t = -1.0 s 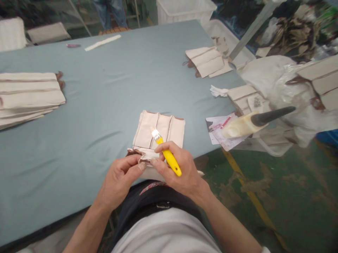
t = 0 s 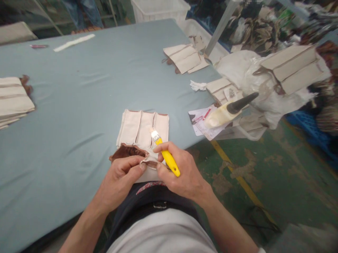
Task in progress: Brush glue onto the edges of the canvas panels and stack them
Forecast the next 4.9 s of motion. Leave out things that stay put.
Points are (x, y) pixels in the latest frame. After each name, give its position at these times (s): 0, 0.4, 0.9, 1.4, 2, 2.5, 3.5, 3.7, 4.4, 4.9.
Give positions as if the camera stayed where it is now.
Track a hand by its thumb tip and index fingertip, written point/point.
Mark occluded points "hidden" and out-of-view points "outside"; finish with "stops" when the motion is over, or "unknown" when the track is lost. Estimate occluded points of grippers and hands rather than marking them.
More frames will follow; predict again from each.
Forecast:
yellow-handled glue brush: (165, 153) (173, 148) (166, 143) (172, 143) (148, 131) (187, 126) (181, 133) (188, 135) (186, 149) (193, 141)
beige canvas panel with brown lining: (152, 165) (158, 169) (164, 174) (163, 173) (168, 182) (167, 176) (180, 178) (182, 177) (181, 174) (171, 170)
left hand: (148, 164)/(152, 169) (149, 163)/(154, 163) (156, 165)/(159, 174) (154, 163)/(156, 170) (163, 173)/(156, 183) (154, 170)/(160, 174) (168, 173)/(164, 186) (168, 172)/(165, 184) (172, 170)/(167, 183) (158, 168)/(161, 174)
right hand: (159, 165)/(154, 155) (159, 160)/(162, 150) (148, 159)/(153, 146) (156, 158)/(161, 144) (120, 150)/(135, 132) (174, 129)/(177, 125) (166, 143)/(169, 136) (175, 147)/(179, 139) (183, 163)/(178, 152) (185, 148)/(184, 147)

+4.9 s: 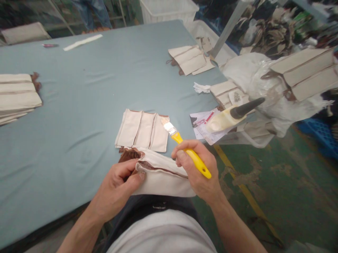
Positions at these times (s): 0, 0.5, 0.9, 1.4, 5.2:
yellow-handled glue brush: (185, 147) (164, 153) (131, 165) (78, 187) hidden
beige canvas panel with brown lining: (161, 176) (151, 178) (134, 181) (120, 184) (41, 130)
left hand: (148, 172)/(152, 178) (135, 179)/(139, 187) (118, 185)/(116, 201) (100, 196)/(101, 214) outside
right hand: (176, 154)/(176, 152) (151, 165)/(153, 160) (126, 193)/(124, 178) (65, 213)/(69, 193) unknown

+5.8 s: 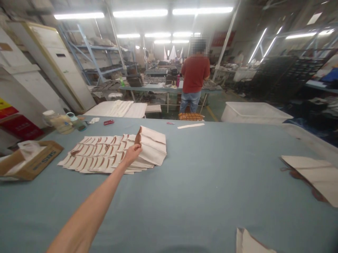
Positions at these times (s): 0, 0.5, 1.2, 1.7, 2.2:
beige canvas panel with brown lining: (151, 147) (145, 151) (160, 149) stops
beige canvas panel with brown lining: (254, 243) (254, 243) (254, 243) (254, 243) outside
left hand: (145, 145)/(143, 143) (135, 151)/(131, 149) outside outside outside

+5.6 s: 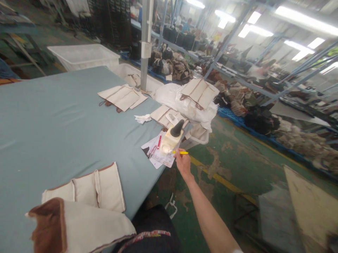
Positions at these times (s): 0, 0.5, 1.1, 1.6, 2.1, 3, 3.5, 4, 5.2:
yellow-handled glue brush: (178, 153) (171, 159) (176, 178) outside outside outside hidden hidden outside
right hand: (174, 151)/(175, 151) (168, 159)/(169, 157) (174, 171)/(170, 173) outside outside outside unknown

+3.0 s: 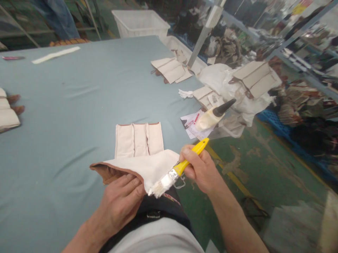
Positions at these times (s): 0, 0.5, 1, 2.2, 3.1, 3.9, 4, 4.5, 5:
yellow-handled glue brush: (180, 169) (200, 150) (196, 146) (168, 160) (180, 138) (173, 109) (175, 109) (162, 145) (171, 144)
beige canvas panel with brown lining: (138, 170) (143, 157) (151, 165) (143, 162) (152, 159) (151, 143) (150, 145) (144, 158) (147, 159)
left hand: (140, 189)/(154, 188) (133, 153)/(140, 154) (137, 153)/(138, 161) (141, 175)/(150, 186) (140, 166)/(148, 177) (132, 154)/(135, 162) (132, 157)/(141, 159) (132, 161)/(139, 169) (133, 160)/(143, 166)
right hand: (176, 147)/(179, 162) (213, 134)/(197, 152) (195, 142)/(179, 146) (172, 136)/(171, 154) (190, 126)/(179, 139) (173, 102)/(166, 108) (178, 102)/(171, 108) (169, 132)/(161, 145) (175, 134)/(166, 146)

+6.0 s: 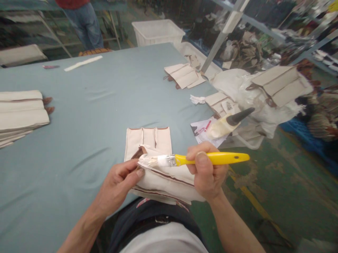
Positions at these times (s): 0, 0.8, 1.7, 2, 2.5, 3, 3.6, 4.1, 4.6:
yellow-handled glue brush: (196, 160) (189, 158) (216, 204) (231, 222) (204, 200) (197, 161) (216, 144) (189, 177) (193, 182)
beige canvas panel with brown lining: (166, 177) (163, 171) (162, 184) (162, 196) (160, 196) (161, 185) (168, 182) (165, 187) (164, 190)
left hand: (144, 169)/(152, 169) (148, 176)/(159, 176) (160, 189)/(163, 177) (160, 186)/(156, 184) (156, 190)/(158, 181) (154, 177)/(162, 165) (153, 178)/(156, 184) (148, 181)/(154, 186) (152, 183)/(162, 183)
right hand: (193, 152)/(183, 159) (197, 144)/(188, 158) (210, 213)/(193, 201) (226, 238)/(204, 210) (205, 215)/(193, 202) (191, 159)/(184, 153) (217, 141)/(205, 141) (197, 165)/(185, 174) (202, 172)/(189, 182)

